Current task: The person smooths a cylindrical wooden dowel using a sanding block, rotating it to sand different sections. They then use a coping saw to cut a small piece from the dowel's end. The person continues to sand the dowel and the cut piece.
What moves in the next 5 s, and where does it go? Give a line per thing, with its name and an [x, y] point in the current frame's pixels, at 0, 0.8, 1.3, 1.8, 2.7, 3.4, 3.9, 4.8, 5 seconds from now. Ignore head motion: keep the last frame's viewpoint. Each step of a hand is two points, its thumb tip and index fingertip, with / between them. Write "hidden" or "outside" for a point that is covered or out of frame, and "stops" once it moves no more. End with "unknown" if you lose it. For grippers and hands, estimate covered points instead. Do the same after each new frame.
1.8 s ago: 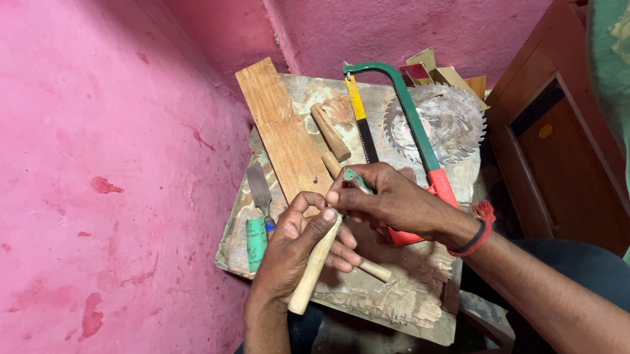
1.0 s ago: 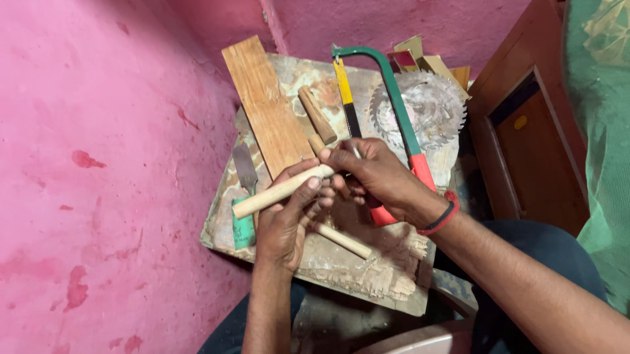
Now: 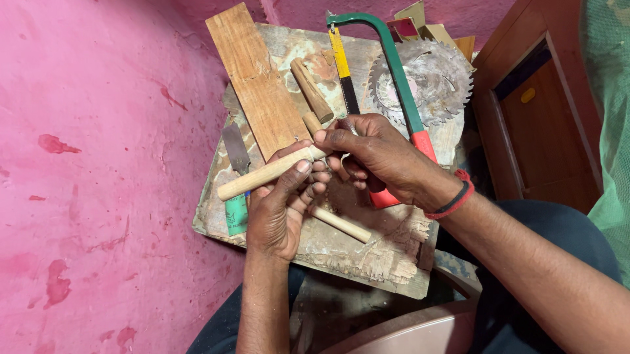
pale wooden dowel with grooved tip: [273, 171] [272, 170] [272, 171] [268, 170] [237, 170] stops
folded green-backed sandpaper strip: [351, 131] [350, 129] [351, 129] [325, 152] [297, 176] [283, 174] [301, 197] [319, 220] [323, 226]
left hand: [301, 164]/[306, 145] [305, 164]/[305, 145] [306, 164]/[306, 145] [300, 162]/[299, 143] [253, 151]/[263, 137] [254, 149]/[264, 135] [255, 150]/[262, 135] [263, 150]/[263, 135] [261, 148]/[265, 134]
right hand: [322, 135]/[325, 148] [322, 133]/[330, 149] [322, 134]/[332, 151] [335, 125]/[338, 142] [316, 173]/[323, 168] [303, 168]/[315, 169] [297, 168]/[318, 165] [299, 196]/[317, 184] [298, 173]/[307, 173]

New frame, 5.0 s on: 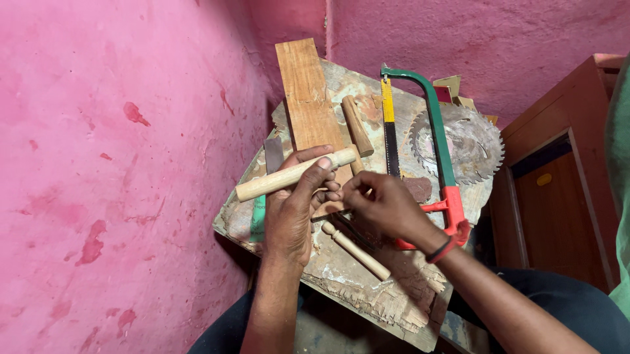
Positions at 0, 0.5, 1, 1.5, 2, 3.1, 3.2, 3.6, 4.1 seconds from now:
pale wooden dowel with grooved tip: [296, 174] [359, 211] [416, 153] [397, 161] [407, 157] [451, 155] [440, 161] [411, 177] [435, 169]
green hacksaw with red handle: [421, 157] [421, 157] [421, 157] [420, 161] [421, 161] [433, 128] [420, 125] [387, 133] [330, 132]
left hand: [324, 164]/[327, 153] [378, 197]/[366, 171] [365, 202]/[360, 163] [368, 205]/[365, 171] [366, 206]/[363, 172] [388, 201]/[379, 182] [403, 207]/[394, 190] [409, 234]/[406, 216] [345, 217]/[341, 207]
right hand: [339, 195]/[343, 197] [383, 162]/[369, 169] [402, 161]/[413, 174] [378, 179]/[406, 181] [387, 175]/[412, 181] [417, 124]/[431, 127] [406, 130]/[418, 133] [377, 149]/[387, 157] [443, 105]/[406, 137]

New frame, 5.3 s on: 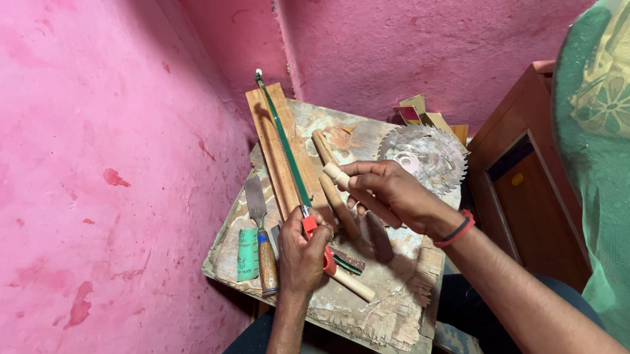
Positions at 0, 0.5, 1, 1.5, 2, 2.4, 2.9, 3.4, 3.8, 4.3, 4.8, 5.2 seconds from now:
pale wooden dowel with grooved tip: [361, 195] [333, 191] [324, 192] [316, 194] [308, 193] stops
left hand: [326, 227]/[322, 226] [337, 231]/[328, 227] [342, 234]/[330, 236] [344, 232]/[334, 232] [309, 209]/[323, 205] [310, 206]/[329, 203] [311, 203]/[334, 208] [314, 207]/[336, 214] [313, 209]/[336, 215] [314, 210]/[334, 214] [313, 209]/[332, 208] [314, 207]/[333, 209]
right hand: [353, 180]/[337, 177] [333, 199]/[322, 181] [332, 202]/[323, 184] [333, 203]/[321, 187] [328, 208]/[312, 184] [323, 199]/[309, 185] [324, 202]/[311, 185] [330, 203]/[315, 186] [328, 204]/[318, 185] [339, 200]/[317, 186] stops

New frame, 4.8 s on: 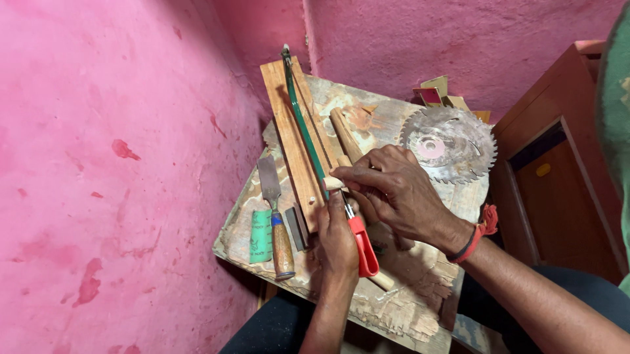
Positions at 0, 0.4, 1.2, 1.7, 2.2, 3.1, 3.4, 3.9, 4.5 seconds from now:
pale wooden dowel with grooved tip: [334, 183] [332, 181] [337, 188] [333, 180] [340, 189] [339, 192] [341, 190] [348, 187] [345, 177]
right hand: [359, 191]/[337, 175] [359, 186]/[338, 171] [351, 192]/[336, 172] [352, 190]/[340, 171] [352, 199]/[340, 178] [350, 198]/[338, 177] [353, 199]/[341, 178] [359, 200]/[352, 180] [362, 189]/[348, 169]

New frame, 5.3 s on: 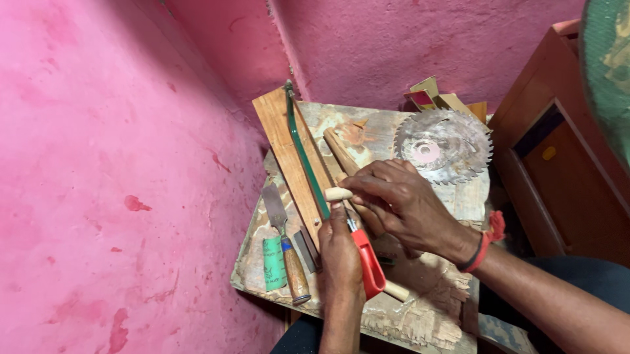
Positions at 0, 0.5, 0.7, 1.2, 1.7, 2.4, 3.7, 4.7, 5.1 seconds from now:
pale wooden dowel with grooved tip: [340, 194] [340, 185] [336, 172] [345, 203] [341, 205] [337, 193] [336, 191] [340, 207] [334, 185]
left hand: [332, 203]/[356, 205] [339, 206]/[358, 212] [341, 208]/[365, 222] [335, 209]/[356, 205] [333, 207]/[356, 209] [332, 209]/[347, 209] [333, 207]/[354, 207] stops
right hand: [358, 201]/[343, 182] [357, 197]/[346, 177] [351, 180]/[340, 164] [360, 212]/[346, 197] [364, 206]/[341, 194] [355, 199]/[341, 183] [352, 197]/[340, 180] [357, 214]/[345, 197] [351, 192]/[338, 175]

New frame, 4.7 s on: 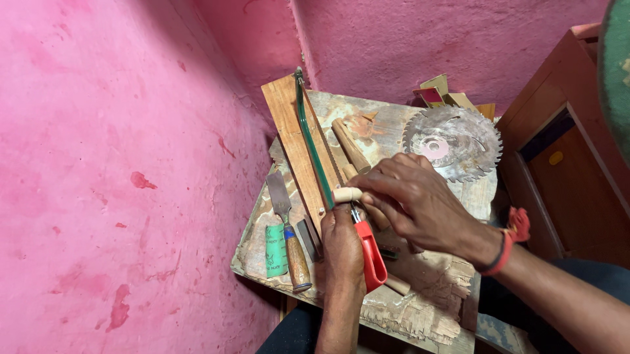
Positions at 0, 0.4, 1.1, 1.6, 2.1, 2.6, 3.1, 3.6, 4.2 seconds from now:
pale wooden dowel with grooved tip: [348, 195] [342, 172] [340, 179] [345, 185] [345, 183] [350, 179] [352, 200] [341, 177] [348, 189]
left hand: [338, 194]/[362, 196] [339, 194]/[362, 200] [337, 193]/[362, 196] [338, 192]/[362, 200] [340, 193]/[369, 208] [342, 192]/[371, 207] [338, 195]/[364, 197] [339, 194]/[364, 204] [340, 192]/[368, 207]
right hand: [365, 202]/[353, 184] [360, 180]/[347, 162] [355, 190]/[344, 169] [362, 196]/[349, 178] [364, 197]/[352, 177] [365, 192]/[353, 173] [367, 208]/[355, 191] [363, 185]/[345, 168] [371, 198]/[353, 180]

